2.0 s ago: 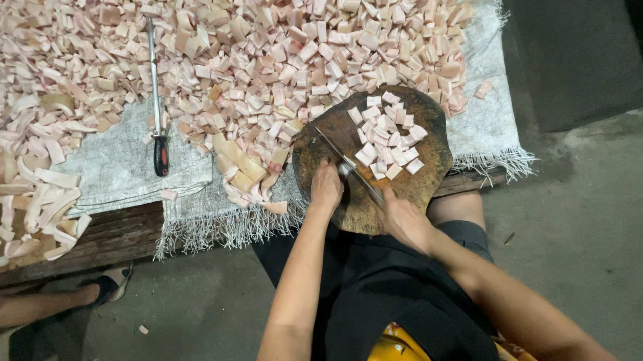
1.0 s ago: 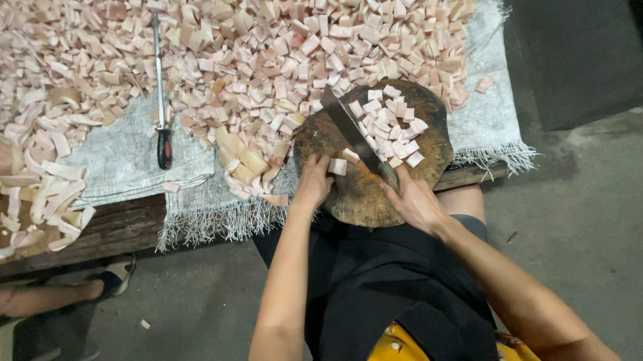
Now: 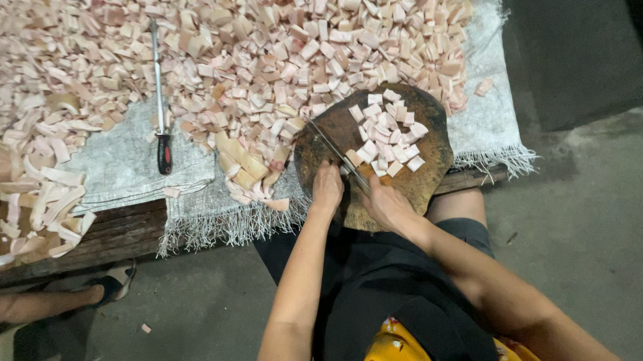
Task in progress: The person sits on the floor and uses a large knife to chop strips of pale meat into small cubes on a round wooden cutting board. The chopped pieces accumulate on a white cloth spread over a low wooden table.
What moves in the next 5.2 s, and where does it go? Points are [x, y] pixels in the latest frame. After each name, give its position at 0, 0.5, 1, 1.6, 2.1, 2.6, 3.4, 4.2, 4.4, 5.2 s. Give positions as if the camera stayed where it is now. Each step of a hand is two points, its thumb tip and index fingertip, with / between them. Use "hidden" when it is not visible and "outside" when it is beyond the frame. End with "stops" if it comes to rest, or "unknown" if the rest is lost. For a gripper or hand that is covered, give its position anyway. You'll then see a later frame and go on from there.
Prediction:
cleaver: [339, 155] [358, 178] [354, 130] [385, 129] [388, 167] [390, 158] [371, 169] [352, 139] [351, 130] [365, 180]
pale meat strip: hidden hidden hidden [281, 158] [271, 169] [343, 171] [332, 178] [333, 177] [334, 174] [326, 184]
left hand: [333, 172]/[335, 164] [340, 170]/[334, 163] [327, 171]/[317, 151] [276, 175]/[272, 172] [271, 161]/[272, 162] [334, 169]/[324, 172] [347, 164]/[350, 156] [350, 171]/[352, 159] [357, 176]/[344, 153] [338, 172]/[340, 168]
right hand: [367, 196]/[375, 190] [391, 226]/[397, 210] [375, 183]/[381, 173] [410, 186]/[420, 188] [415, 210]/[427, 200] [414, 201]/[428, 198] [400, 218]/[410, 204] [376, 180]/[387, 167] [373, 168]/[385, 154] [391, 225]/[401, 212]

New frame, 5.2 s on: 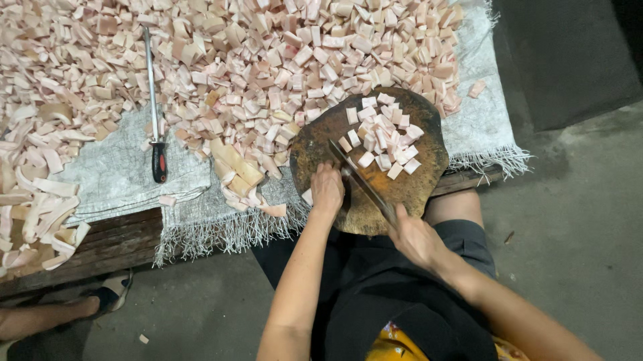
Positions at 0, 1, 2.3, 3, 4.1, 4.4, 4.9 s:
cleaver: [362, 180] [334, 145] [333, 146] [335, 144] [365, 181] [334, 146] [370, 181]
pale meat strip: [323, 186] [333, 179] [335, 169] [338, 169] hidden hidden hidden
left hand: [335, 174]/[336, 169] [345, 190]/[334, 168] [338, 169]/[337, 168] stops
right hand: [389, 225]/[398, 212] [361, 182]/[372, 177] [358, 179]/[368, 169] [357, 178]/[370, 166] [395, 222]/[404, 210] [363, 184]/[372, 173] [400, 226]/[408, 213]

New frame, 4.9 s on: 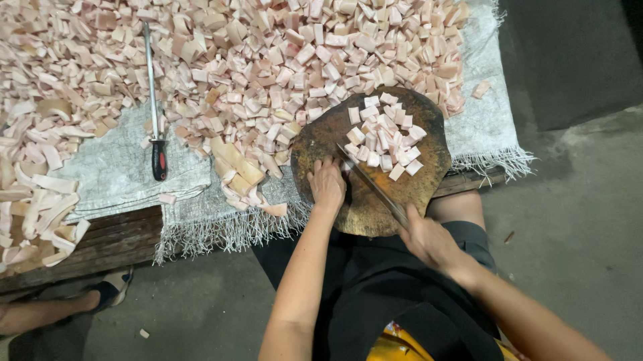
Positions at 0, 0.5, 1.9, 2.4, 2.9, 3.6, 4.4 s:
cleaver: [371, 183] [351, 153] [345, 168] [353, 156] [361, 196] [314, 155] [434, 132]
left hand: [334, 171]/[338, 159] [335, 186]/[319, 153] [332, 175]/[330, 165] [331, 185]/[314, 159] [320, 173]/[321, 167] [323, 179]/[322, 174] [381, 181]/[346, 148]
right hand: [401, 228]/[409, 216] [373, 187]/[383, 176] [378, 214]/[387, 198] [382, 198]/[394, 192] [392, 234]/[405, 229] [342, 188]/[350, 173] [439, 187]/[455, 184]

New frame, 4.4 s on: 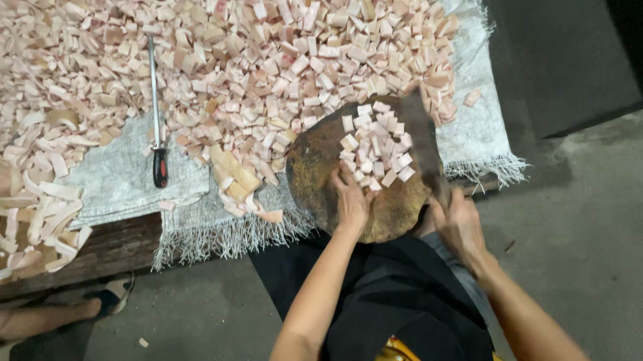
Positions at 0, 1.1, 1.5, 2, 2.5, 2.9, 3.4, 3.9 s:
cleaver: [426, 142] [367, 23] [409, 55] [417, 149] [416, 147] [384, 139] [379, 168] [380, 160]
bunch of chopped meat cubes: [377, 146] [336, 32] hidden hidden hidden hidden hidden hidden
pink meat strip with tan skin: hidden hidden hidden hidden hidden [224, 167] [226, 168] [257, 185]
left hand: [375, 190]/[340, 158] [317, 10]/outside [363, 88]/[366, 93] [340, 105]/[362, 94] [354, 98]/[357, 92] [245, 152]/[247, 158] [248, 183]/[224, 174] [243, 173]/[247, 172]
right hand: [431, 198]/[447, 195] [365, 93]/[376, 84] [416, 118]/[430, 94] [427, 208]/[441, 196] [429, 205]/[441, 197] [400, 177]/[414, 168] [406, 214]/[415, 201] [410, 214]/[414, 199]

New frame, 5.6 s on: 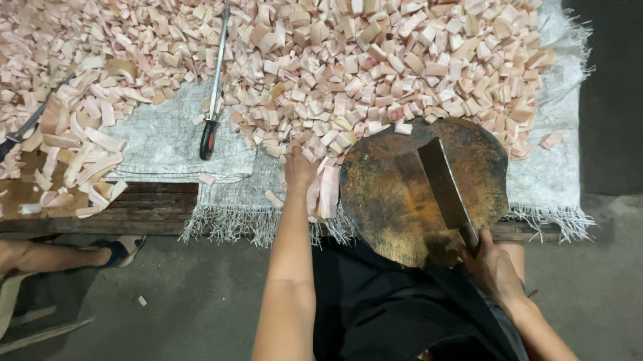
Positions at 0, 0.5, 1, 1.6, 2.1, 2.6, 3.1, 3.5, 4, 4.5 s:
cleaver: [445, 189] [442, 186] [437, 185] [446, 200] [449, 200] [440, 218] [422, 166] [439, 204] [444, 193] [457, 203]
long pale meat strip: hidden [264, 166] [351, 183] [367, 187] [383, 192] stops
left hand: [322, 161]/[299, 149] [266, 162]/[262, 146] [346, 173]/[346, 162] [371, 193]/[376, 173] [408, 206]/[400, 190] [409, 194]/[414, 179] [405, 194]/[409, 185] [405, 200]/[410, 185] [407, 193]/[409, 177] [407, 190]/[412, 178]
right hand: [461, 246]/[477, 237] [457, 243]/[473, 236] [455, 249]/[457, 237] [460, 259]/[474, 249] [461, 249]/[475, 246] [457, 270]/[474, 270] [438, 218]/[453, 213] [457, 255]/[470, 246] [463, 246]/[476, 236] [474, 258]/[488, 252]

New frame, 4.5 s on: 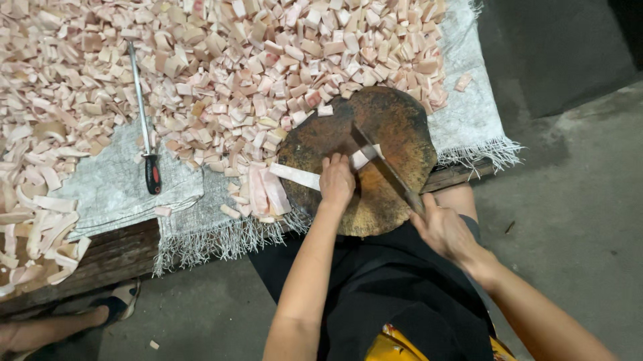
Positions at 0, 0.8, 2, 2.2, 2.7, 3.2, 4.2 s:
cleaver: [386, 168] [344, 138] [378, 186] [365, 175] [326, 130] [353, 166] [326, 142]
long pale meat strip: [323, 179] [316, 182] [309, 176] [311, 180] [306, 178] [304, 180] [300, 179]
left hand: [346, 171]/[347, 158] [346, 171]/[349, 159] [337, 169]/[340, 155] [337, 168]/[342, 156] [343, 167]/[338, 159] [336, 177]/[327, 161] [331, 167]/[334, 163]
right hand: [414, 213]/[426, 204] [367, 173]/[378, 161] [406, 229]/[420, 223] [393, 218]/[405, 204] [353, 166]/[364, 157] [384, 208]/[394, 199] [352, 181]/[363, 169]

